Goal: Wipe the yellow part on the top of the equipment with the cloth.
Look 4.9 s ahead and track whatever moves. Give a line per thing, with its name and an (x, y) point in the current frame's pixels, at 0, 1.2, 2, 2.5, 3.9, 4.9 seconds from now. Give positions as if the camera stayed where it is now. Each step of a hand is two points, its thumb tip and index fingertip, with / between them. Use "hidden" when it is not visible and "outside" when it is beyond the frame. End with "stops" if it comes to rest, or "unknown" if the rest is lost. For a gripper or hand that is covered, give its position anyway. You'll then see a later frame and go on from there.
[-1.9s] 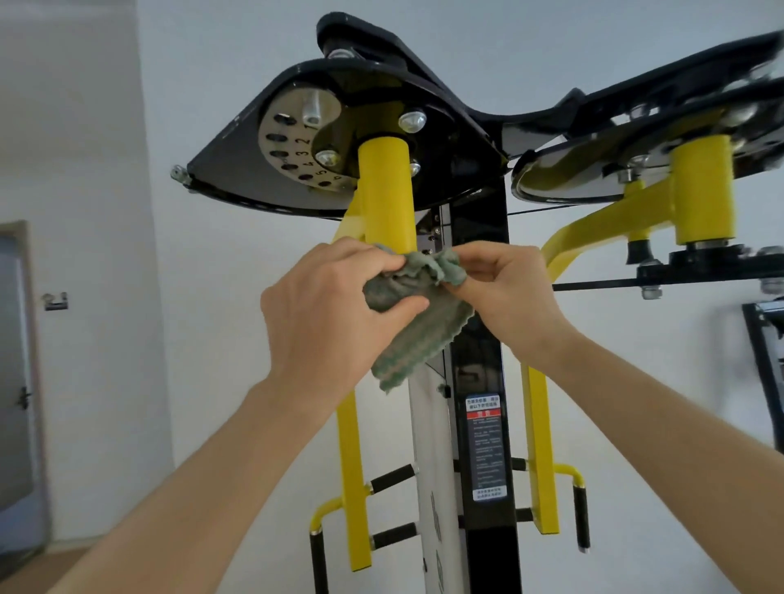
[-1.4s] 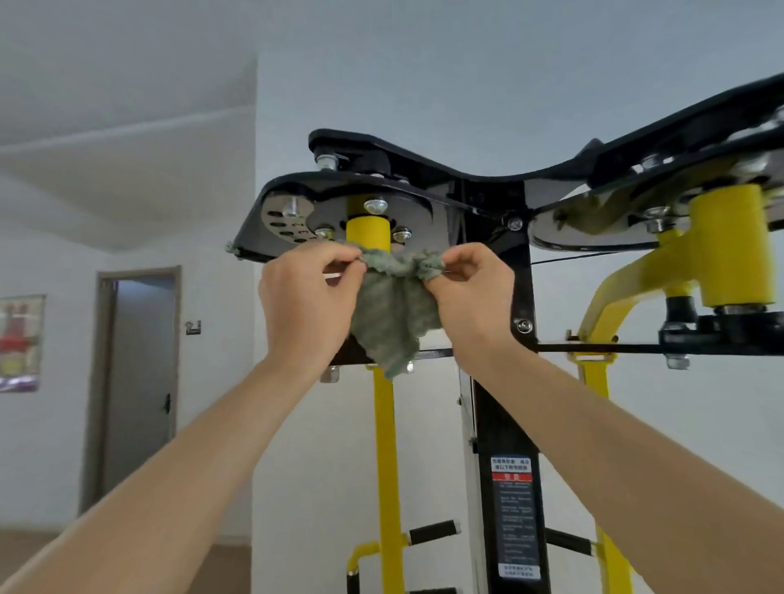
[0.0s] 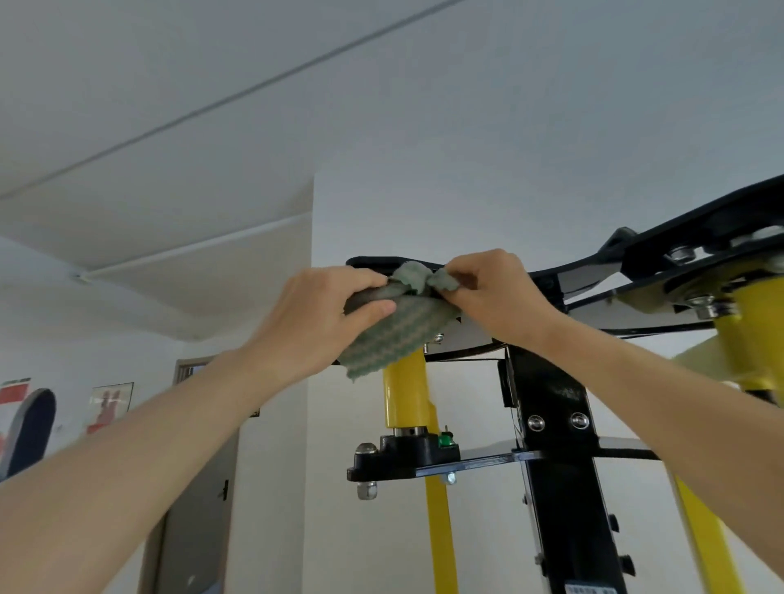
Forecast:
grey-green cleaning cloth: (402, 316) (474, 323) (524, 394) (519, 412) (462, 354) (501, 357)
left hand: (392, 299)/(395, 288) (469, 320)/(471, 311) (508, 357)/(502, 368) (520, 402)/(518, 400) (393, 346)/(390, 296) (397, 347)/(387, 296)
right hand: (440, 281)/(435, 291) (491, 321)/(483, 305) (537, 384)/(522, 380) (516, 397)/(499, 393) (465, 340)/(460, 335) (505, 344)/(502, 343)

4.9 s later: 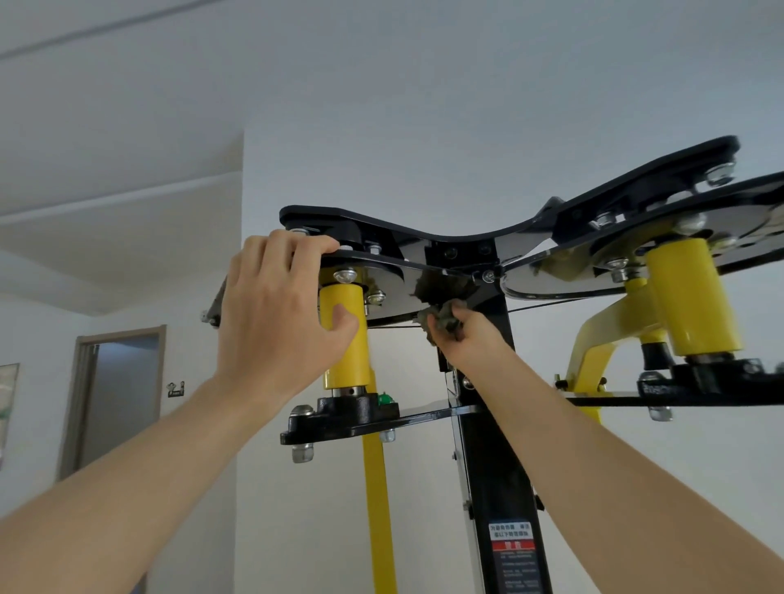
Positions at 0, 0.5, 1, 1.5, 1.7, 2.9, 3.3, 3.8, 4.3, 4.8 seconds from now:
grey-green cleaning cloth: (441, 318) (390, 331) (409, 319) (448, 308) (418, 354) (426, 400) (449, 399) (447, 403) (456, 406) (533, 399)
left hand: (337, 302)/(326, 246) (330, 307)/(322, 245) (338, 307)/(324, 245) (333, 306)/(320, 243) (332, 309)/(320, 243) (403, 404)/(410, 392) (454, 410)/(444, 391) (457, 410)/(430, 393) (459, 413)/(439, 410) (526, 409)/(519, 407)
right hand: (445, 306)/(442, 305) (395, 327)/(395, 323) (430, 298)/(416, 299) (463, 297)/(459, 293) (430, 355)/(426, 340) (434, 413)/(416, 368) (460, 395)/(448, 391) (466, 402)/(449, 369) (467, 405)/(452, 403) (548, 389)/(548, 395)

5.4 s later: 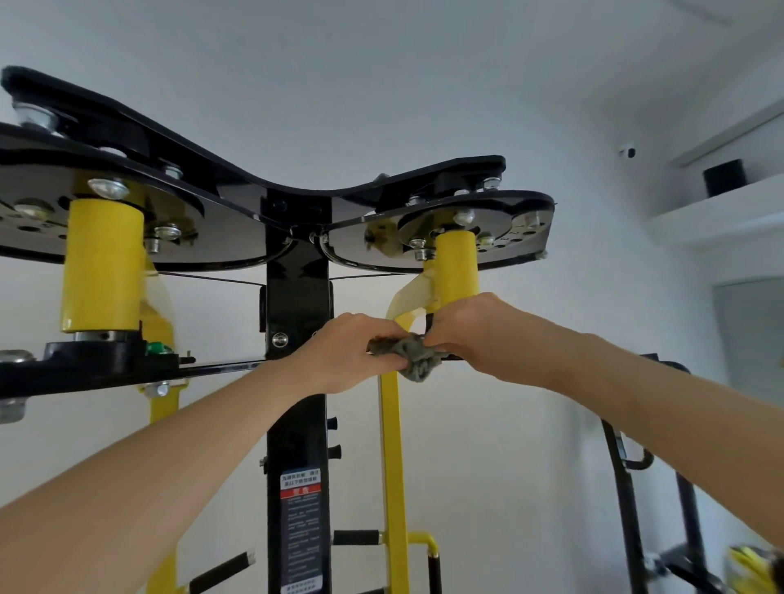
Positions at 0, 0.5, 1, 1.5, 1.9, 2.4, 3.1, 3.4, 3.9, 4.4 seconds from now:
grey-green cleaning cloth: (414, 355) (479, 358) (503, 313) (458, 321) (454, 276) (454, 276) (461, 266) (436, 251) (470, 189) (396, 200)
left hand: (407, 359)/(417, 344) (466, 360)/(463, 341) (484, 305)/(480, 299) (450, 321)/(452, 309) (446, 277)/(442, 264) (441, 276)/(438, 266) (459, 269)/(466, 255) (435, 243)/(426, 232) (478, 197)/(492, 168) (402, 209)/(418, 200)
right hand: (448, 341)/(432, 352) (537, 348)/(509, 346) (548, 298)/(537, 292) (478, 316)/(483, 320) (471, 271)/(477, 256) (476, 275)/(478, 268) (466, 279)/(455, 263) (497, 237)/(485, 209) (508, 205)/(503, 197) (471, 218)/(494, 190)

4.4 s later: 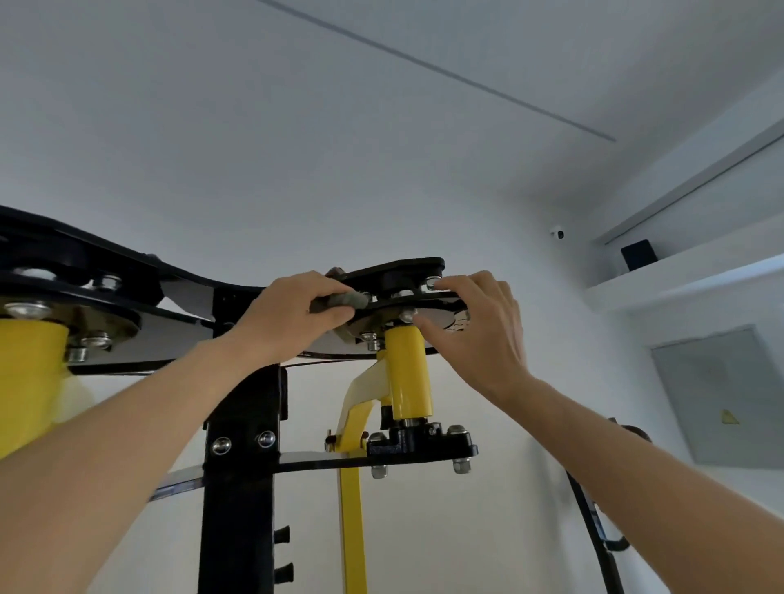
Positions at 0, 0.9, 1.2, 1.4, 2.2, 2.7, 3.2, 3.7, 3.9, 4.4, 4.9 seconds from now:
grey-green cleaning cloth: (344, 300) (351, 309) (307, 309) (312, 317) (305, 356) (298, 355) (345, 359) (325, 345) (320, 338) (300, 322) (373, 290)
left hand: (350, 308)/(366, 299) (354, 295)/(363, 299) (309, 306)/(305, 316) (308, 312)/(307, 311) (289, 340)/(301, 337) (272, 347)/(295, 341) (305, 346)/(349, 347) (275, 324)/(324, 331) (263, 316)/(317, 329) (309, 312)/(302, 295) (388, 290)/(396, 268)
right hand: (416, 316)/(435, 289) (405, 313)/(401, 291) (406, 311)/(401, 294) (406, 310)/(401, 291) (407, 306)/(401, 289) (409, 308)/(401, 290) (411, 309)/(401, 291) (412, 311)/(402, 293) (411, 310)/(401, 291) (410, 312)/(400, 290) (409, 309)/(395, 234)

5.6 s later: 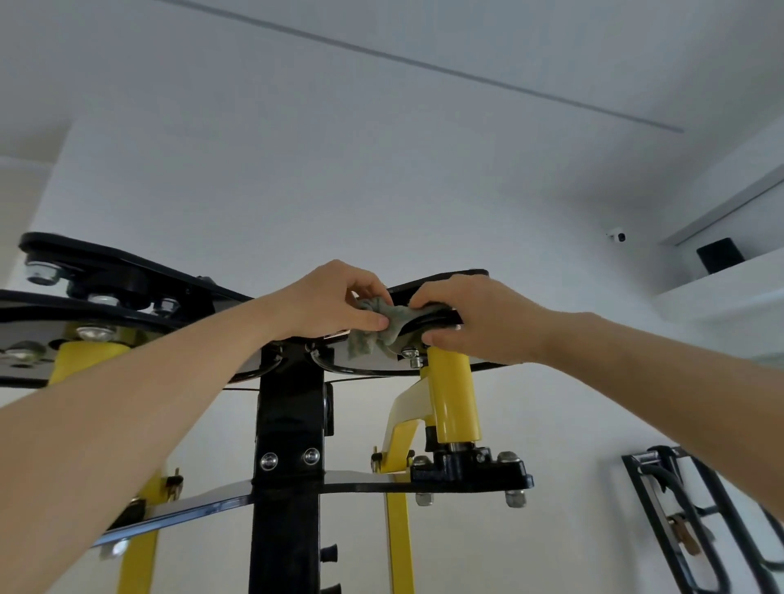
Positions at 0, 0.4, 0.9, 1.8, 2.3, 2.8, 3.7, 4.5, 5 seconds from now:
grey-green cleaning cloth: (392, 325) (406, 279) (432, 270) (297, 298) (248, 289) (174, 270) (205, 290) (337, 308) (420, 286)
left hand: (388, 324)/(394, 311) (388, 282)/(394, 266) (412, 266)/(413, 281) (284, 295)/(272, 299) (238, 298)/(226, 286) (153, 276)/(146, 256) (194, 299)/(186, 282) (324, 312)/(328, 311) (408, 294)/(404, 288)
right hand: (422, 333)/(414, 321) (434, 268)/(421, 267) (464, 250)/(442, 258) (329, 297)/(312, 297) (264, 304)/(253, 280) (193, 258)/(190, 262) (224, 300)/(232, 293) (351, 305)/(356, 300) (442, 282)/(445, 278)

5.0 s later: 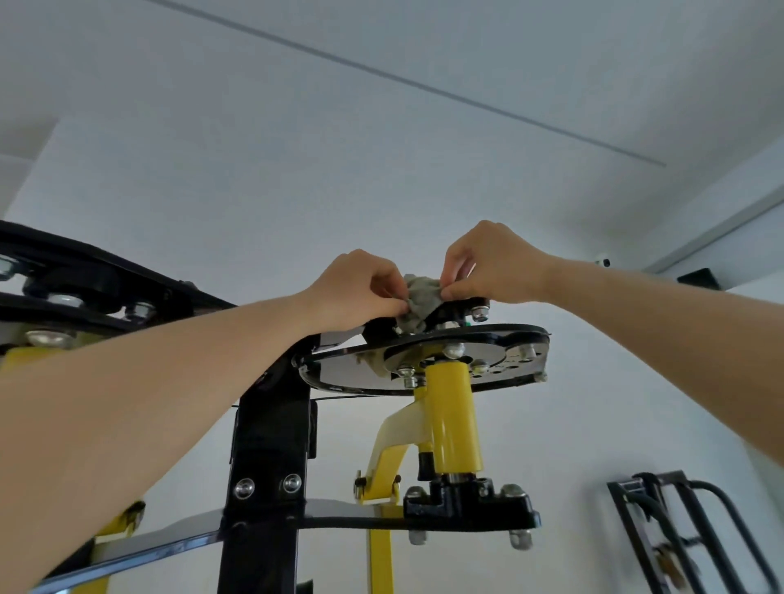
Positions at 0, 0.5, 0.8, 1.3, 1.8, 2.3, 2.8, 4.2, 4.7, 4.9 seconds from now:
grey-green cleaning cloth: (420, 300) (485, 290) (527, 318) (523, 318) (409, 343) (373, 382) (384, 395) (405, 428) (384, 494) (346, 512)
left hand: (407, 309)/(403, 302) (462, 290)/(464, 284) (502, 304)/(513, 311) (499, 311)/(506, 306) (401, 331)/(405, 316) (361, 383)/(350, 374) (379, 391)/(386, 394) (407, 437)/(400, 417) (382, 491)/(397, 480) (343, 509)/(359, 502)
right hand: (445, 297)/(447, 293) (518, 299)/(515, 282) (551, 320)/(521, 319) (538, 325)/(528, 315) (430, 331)/(415, 318) (424, 335)/(414, 326) (421, 335)/(413, 329) (490, 379)/(471, 320) (410, 483)/(394, 480) (360, 509)/(350, 510)

